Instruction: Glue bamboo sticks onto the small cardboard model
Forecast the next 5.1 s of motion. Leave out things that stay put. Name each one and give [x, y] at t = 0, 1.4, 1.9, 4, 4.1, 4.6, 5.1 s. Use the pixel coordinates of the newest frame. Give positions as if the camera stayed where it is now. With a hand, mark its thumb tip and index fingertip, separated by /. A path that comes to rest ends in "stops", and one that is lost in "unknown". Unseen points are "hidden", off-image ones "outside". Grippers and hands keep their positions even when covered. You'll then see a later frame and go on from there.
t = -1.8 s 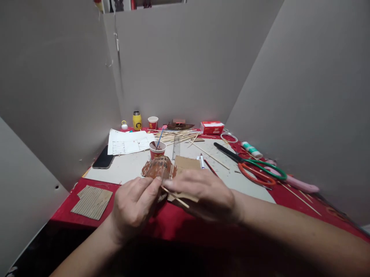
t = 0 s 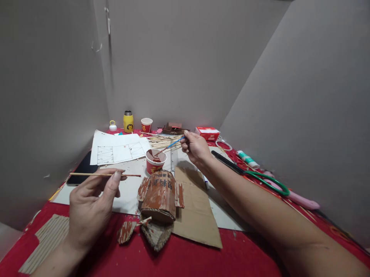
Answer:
blue paintbrush: [172, 145] [174, 146] [177, 146] [191, 229] [190, 238] [202, 240] [207, 226]
right hand: [181, 127]/[185, 136] [191, 128]/[190, 138] [193, 133]/[193, 140] [227, 238]/[219, 233] [225, 243]/[215, 240] [236, 252]/[231, 248] [246, 221]/[238, 222]

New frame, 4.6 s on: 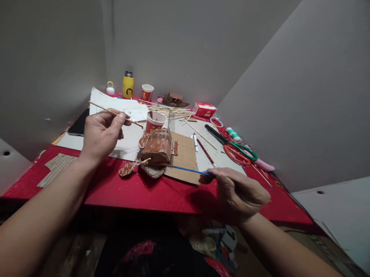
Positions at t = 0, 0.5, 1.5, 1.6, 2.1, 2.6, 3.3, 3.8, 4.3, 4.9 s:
bamboo stick with brown tip: [116, 115] [115, 114] [117, 115] [116, 115] [116, 116] [116, 116] [118, 117] [132, 131] [141, 143] [136, 141]
blue paintbrush: [188, 170] [194, 162] [189, 175] [192, 172] [196, 167] [190, 169] [177, 174] [183, 175] [184, 174] [186, 172]
left hand: [127, 113]/[128, 121] [127, 113]/[128, 121] [125, 115]/[126, 123] [125, 115]/[126, 123] [124, 116]/[126, 122] [125, 116]/[126, 122] [124, 116]/[126, 121] [137, 131]/[139, 134] [146, 146]/[145, 144] [145, 148]/[139, 152]
right hand: [212, 175]/[210, 172] [226, 154]/[218, 160] [214, 181]/[211, 177] [219, 183]/[218, 177] [232, 170]/[223, 168] [219, 175]/[211, 170] [204, 189]/[197, 180] [210, 191]/[205, 182] [210, 190]/[205, 180] [212, 184]/[210, 177]

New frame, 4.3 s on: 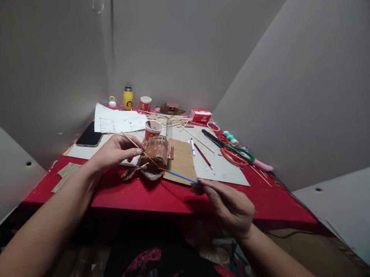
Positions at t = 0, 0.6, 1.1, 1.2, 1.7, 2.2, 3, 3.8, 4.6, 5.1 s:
bamboo stick with brown tip: [140, 150] [136, 148] [138, 149] [136, 148] [135, 148] [130, 143] [128, 142] [125, 141] [127, 140] [123, 142]
left hand: [144, 152]/[144, 151] [144, 154]/[139, 158] [145, 155]/[142, 157] [145, 155]/[142, 157] [142, 151]/[137, 153] [138, 145]/[133, 150] [134, 142]/[129, 147] [131, 139]/[127, 145] [132, 142]/[127, 142] [128, 138]/[124, 142]
right hand: [204, 190]/[197, 180] [206, 184]/[201, 177] [206, 185]/[201, 179] [204, 186]/[198, 181] [203, 187]/[197, 181] [201, 185]/[194, 180] [198, 185]/[191, 179] [202, 184]/[198, 177] stops

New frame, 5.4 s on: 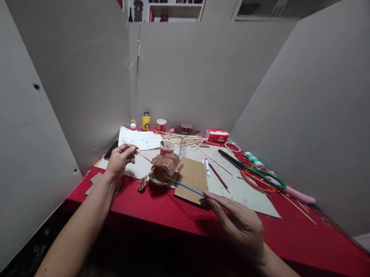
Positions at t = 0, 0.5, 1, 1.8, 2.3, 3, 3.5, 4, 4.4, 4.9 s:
bamboo stick with brown tip: [138, 152] [141, 154] [144, 157] [144, 158] [145, 159] [144, 158] [145, 158] [144, 160] [141, 158] [138, 155]
blue paintbrush: [187, 188] [186, 189] [192, 185] [191, 184] [193, 186] [198, 182] [196, 183] [186, 192] [187, 187] [187, 186]
left hand: [137, 148]/[136, 150] [141, 152]/[136, 150] [144, 155]/[141, 154] [145, 157]/[143, 156] [145, 157]/[143, 156] [146, 157]/[143, 157] [146, 156]/[143, 156] [146, 158]/[142, 159] [144, 154]/[138, 156] [137, 150]/[133, 152]
right hand: [210, 203]/[203, 194] [208, 202]/[200, 192] [214, 193]/[207, 187] [212, 201]/[205, 193] [217, 199]/[211, 193] [221, 184]/[218, 188] [218, 188]/[215, 188] [208, 203]/[201, 196] [206, 202]/[201, 195] [206, 199]/[200, 193]

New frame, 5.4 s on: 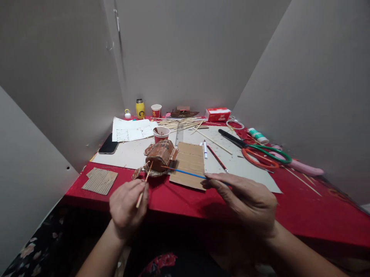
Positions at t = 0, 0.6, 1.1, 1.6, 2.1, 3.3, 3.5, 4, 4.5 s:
bamboo stick with brown tip: [145, 184] [164, 192] [169, 192] [165, 188] [157, 187] [159, 191] [150, 195] [139, 182] [159, 187]
blue paintbrush: [186, 173] [186, 167] [177, 162] [173, 170] [175, 171] [175, 172] [176, 171] [182, 163] [181, 164]
left hand: [144, 187]/[146, 186] [163, 199]/[169, 197] [168, 199]/[175, 196] [165, 194]/[169, 191] [158, 192]/[160, 191] [159, 194]/[162, 194] [151, 195]/[151, 195] [141, 182]/[139, 181] [160, 192]/[162, 190]
right hand: [211, 182]/[205, 177] [204, 169]/[197, 168] [192, 164]/[185, 163] [196, 172]/[190, 173] [193, 177]/[190, 177] [194, 175]/[189, 178] [195, 172]/[190, 175] [201, 166]/[196, 165] [200, 165]/[196, 166]

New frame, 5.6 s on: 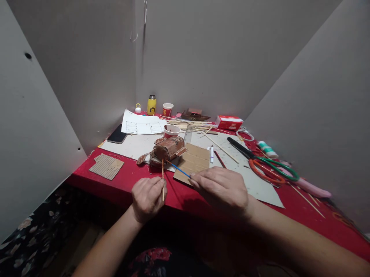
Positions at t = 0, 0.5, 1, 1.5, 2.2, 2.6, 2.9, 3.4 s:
blue paintbrush: [180, 170] [178, 172] [178, 171] [197, 124] [176, 126] [177, 123] [177, 122] [192, 120]
right hand: [192, 178]/[192, 182] [191, 179]/[190, 183] [193, 179]/[190, 183] [211, 119]/[207, 126] [177, 119]/[179, 123] [180, 116]/[181, 124] [184, 114]/[184, 122] [203, 111]/[204, 120]

